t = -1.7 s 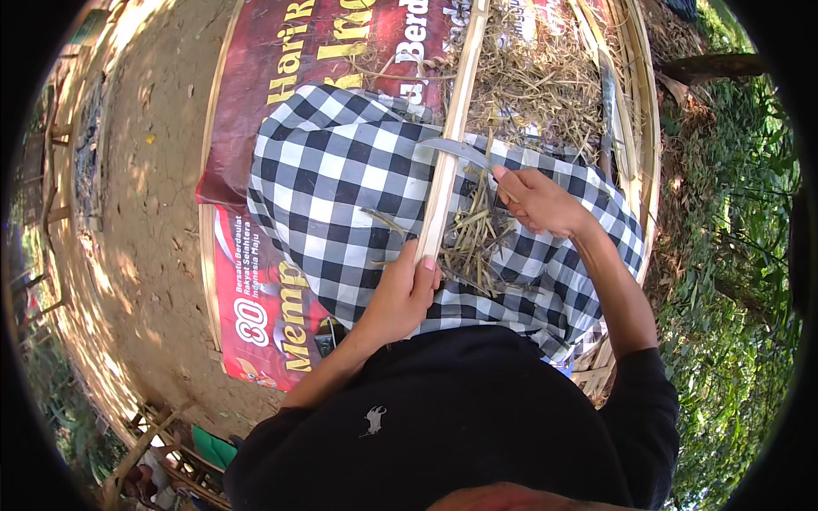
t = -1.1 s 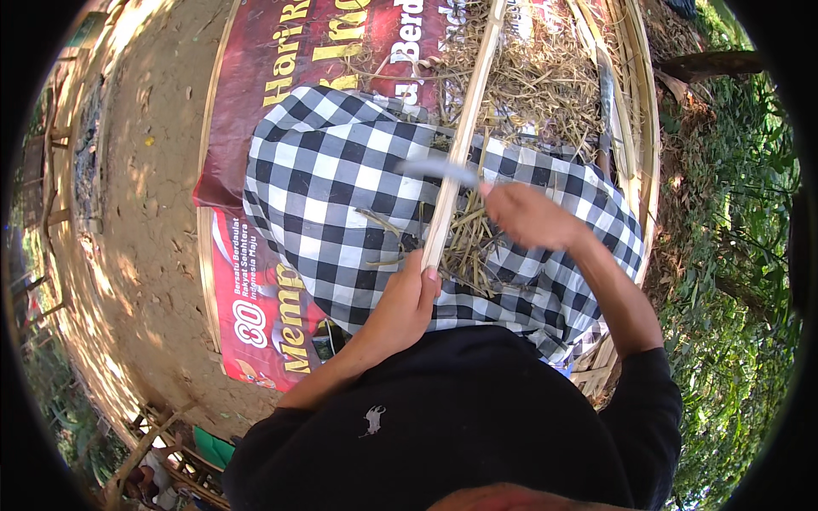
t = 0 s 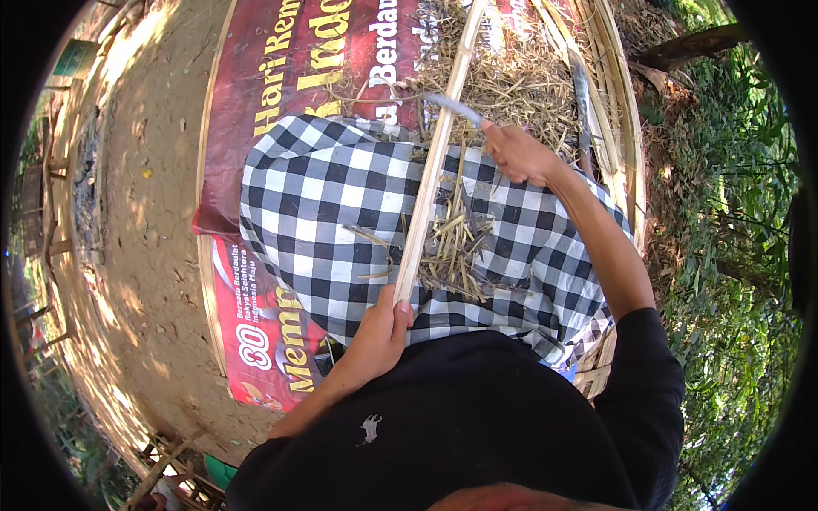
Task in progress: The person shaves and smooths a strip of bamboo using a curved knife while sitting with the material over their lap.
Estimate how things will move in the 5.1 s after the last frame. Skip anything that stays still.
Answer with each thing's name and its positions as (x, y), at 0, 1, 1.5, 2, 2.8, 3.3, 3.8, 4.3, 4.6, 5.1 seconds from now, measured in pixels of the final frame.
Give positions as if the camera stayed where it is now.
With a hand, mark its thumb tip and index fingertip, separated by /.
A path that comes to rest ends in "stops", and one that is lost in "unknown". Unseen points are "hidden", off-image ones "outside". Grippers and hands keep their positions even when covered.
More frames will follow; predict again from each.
long bamboo strip: (437, 153) (427, 182) (424, 160) (468, 163) (464, 162) (458, 177) (465, 169) (461, 167) (465, 158) (439, 193)
curved knife: (472, 116) (479, 87) (501, 65) (469, 194) (452, 192) (446, 222) (465, 198) (460, 198) (457, 185) (472, 193)
left hand: (408, 302)/(407, 305) (384, 335)/(389, 329) (373, 204)/(400, 193) (449, 213)/(448, 207) (435, 238)/(428, 214) (438, 236)/(424, 224) (433, 241)/(423, 229) (433, 240)/(422, 232) (437, 235)/(435, 232) (413, 219)/(436, 242)
right hand: (481, 123)/(496, 151) (463, 98)/(464, 120) (457, 100)/(461, 105) (498, 214)/(493, 236) (479, 210)/(486, 236) (482, 228)/(488, 250) (493, 211)/(499, 236) (483, 215)/(494, 241) (484, 204)/(492, 230) (490, 218)/(492, 244)

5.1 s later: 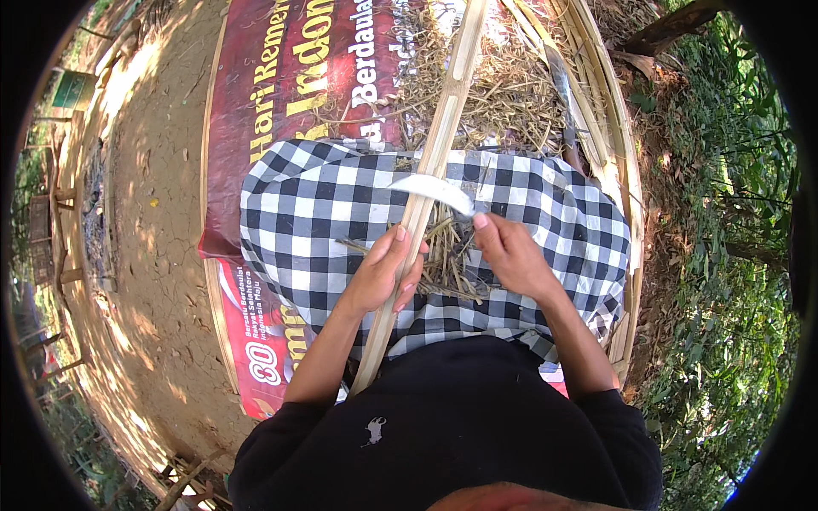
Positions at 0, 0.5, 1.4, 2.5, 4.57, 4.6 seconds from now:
long bamboo strip: (423, 202) (440, 204) (443, 203) (422, 212) (427, 188) (426, 189)
curved knife: (456, 199) (483, 161) (448, 232) (469, 190) (511, 157) (509, 160)
left hand: (399, 229)/(425, 249) (415, 243)/(431, 267) (416, 247)/(430, 271) (404, 240)/(420, 263) (407, 255)/(419, 231) (407, 249)/(419, 227)
right hand: (475, 221)/(482, 247) (491, 204)/(495, 227) (481, 231)/(494, 250) (493, 201)/(505, 221) (536, 179)/(528, 214) (534, 181)/(526, 216)

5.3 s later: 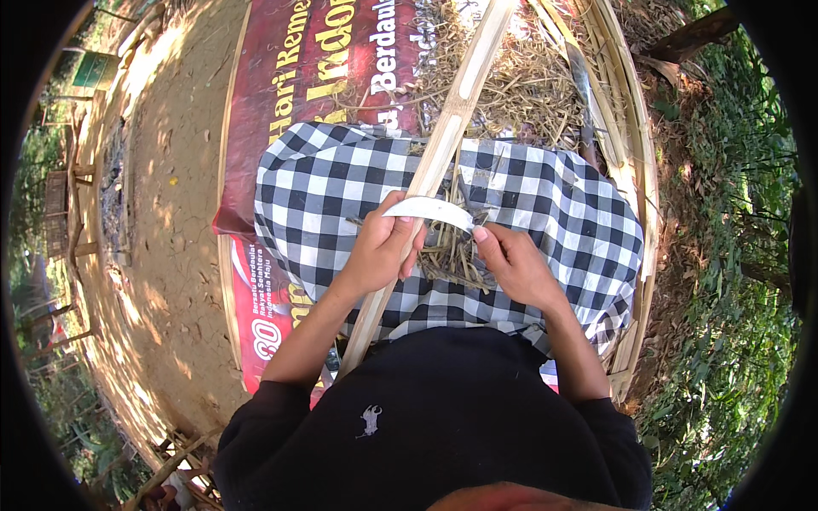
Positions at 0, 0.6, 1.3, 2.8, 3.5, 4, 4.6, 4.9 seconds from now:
long bamboo strip: (424, 185) (426, 174) (426, 183) (439, 192) (429, 187) (426, 190) (410, 198) (413, 196)
curved knife: (456, 216) (471, 190) (462, 209) (599, 104) (462, 201) (554, 114) (449, 182) (457, 168)
left hand: (409, 208)/(425, 206) (420, 204)/(431, 204) (422, 231)/(425, 213) (414, 251)/(432, 251) (413, 241)/(429, 241) (416, 237)/(431, 229) (406, 225)/(424, 222) (411, 220)/(429, 216)
right hand: (478, 231)/(485, 253) (496, 201)/(501, 222) (473, 235)/(492, 247) (589, 124)/(597, 158) (472, 211)/(511, 209) (546, 135)/(558, 170) (447, 195)/(487, 202) (459, 172)/(495, 187)

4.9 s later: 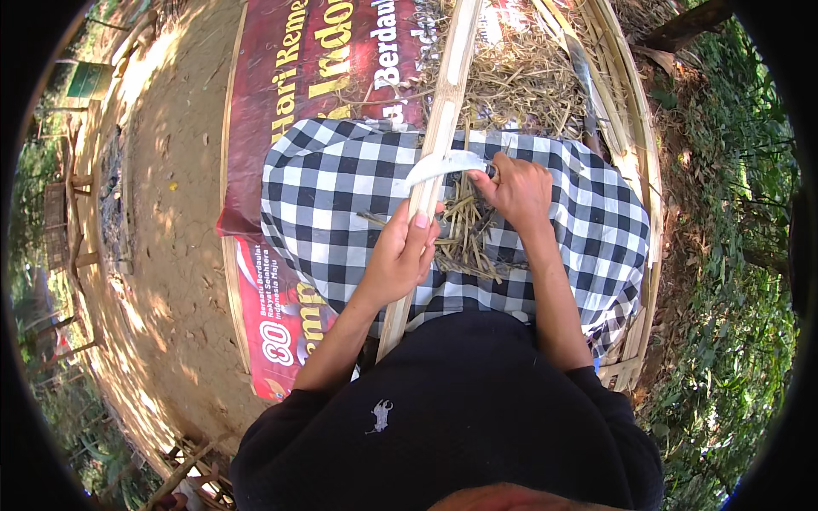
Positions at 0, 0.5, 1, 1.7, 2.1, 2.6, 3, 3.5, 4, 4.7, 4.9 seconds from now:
long bamboo strip: (426, 189) (439, 181) (428, 191) (415, 189) (432, 188) (441, 178) (422, 184) (421, 175) (446, 168) (442, 172) (438, 180)
curved knife: (467, 161) (520, 121) (478, 167) (477, 136) (469, 146) (473, 164) (491, 168) (462, 197) (462, 190) (469, 197) (485, 160)
left hand: (425, 213)/(442, 209) (426, 232)/(446, 228) (420, 227)/(437, 225) (417, 217)/(429, 212) (425, 230)/(439, 226) (429, 229)/(448, 226) (414, 220)/(431, 218) (407, 230)/(424, 233) (424, 235)/(439, 240) (425, 229)/(440, 234) (424, 223)/(440, 231)
right hand: (469, 164)/(504, 179) (528, 142)/(546, 177) (482, 191)/(515, 210) (485, 150)/(517, 169) (475, 157)/(512, 175) (479, 176)/(514, 196) (512, 194)/(512, 214) (497, 200)/(489, 218) (498, 192)/(493, 207) (501, 205)/(498, 219) (509, 184)/(497, 201)

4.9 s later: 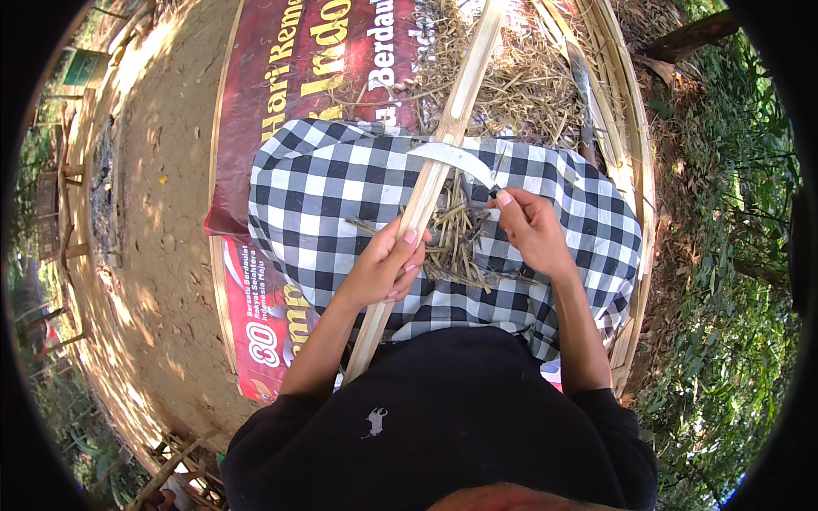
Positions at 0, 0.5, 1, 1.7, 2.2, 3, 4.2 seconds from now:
curved knife: (478, 170) (461, 180) (549, 129) (497, 184) (481, 217) (465, 212) (519, 149)
left hand: (413, 233)/(429, 240) (409, 236)/(425, 244) (397, 237)/(425, 238) (411, 227)/(417, 219) (416, 220)/(433, 223) (417, 222)/(423, 235) (419, 241)/(419, 250)
right hand: (501, 195)/(488, 211) (483, 211)/(479, 224) (559, 164)/(540, 179) (516, 216)/(502, 230) (506, 238)/(495, 254) (494, 235)/(483, 246) (534, 184)/(518, 199)

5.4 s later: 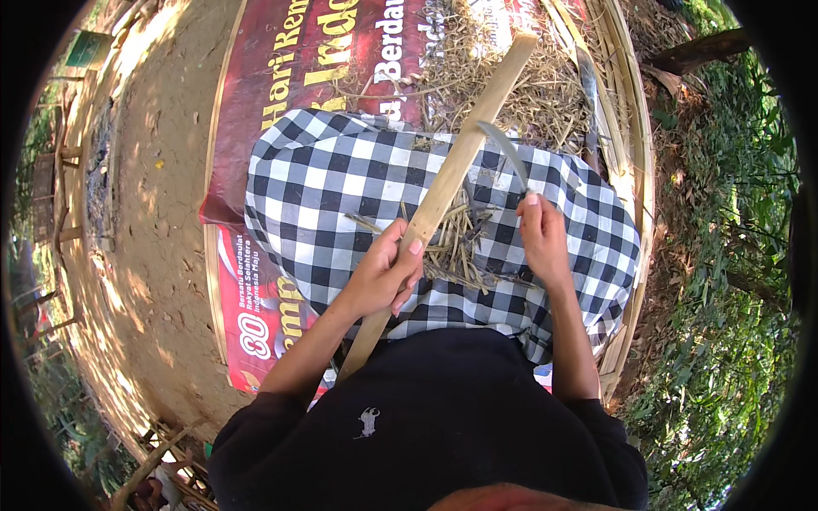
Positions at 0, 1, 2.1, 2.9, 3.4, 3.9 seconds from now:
long bamboo strip: (436, 204) (433, 184) (450, 189) (431, 200) (439, 205) (446, 205)
curved knife: (518, 165) (471, 208) (513, 170) (476, 194) (481, 176) (519, 141)
left hand: (420, 240)/(421, 247) (416, 227)/(425, 232) (425, 235)/(432, 248) (420, 233)/(423, 235) (425, 246)/(421, 255) (419, 261)/(419, 267)
right hand: (527, 197)/(519, 218) (481, 230)/(497, 237) (519, 189)/(528, 218) (486, 215)/(507, 229) (495, 197)/(512, 212) (519, 179)/(534, 200)

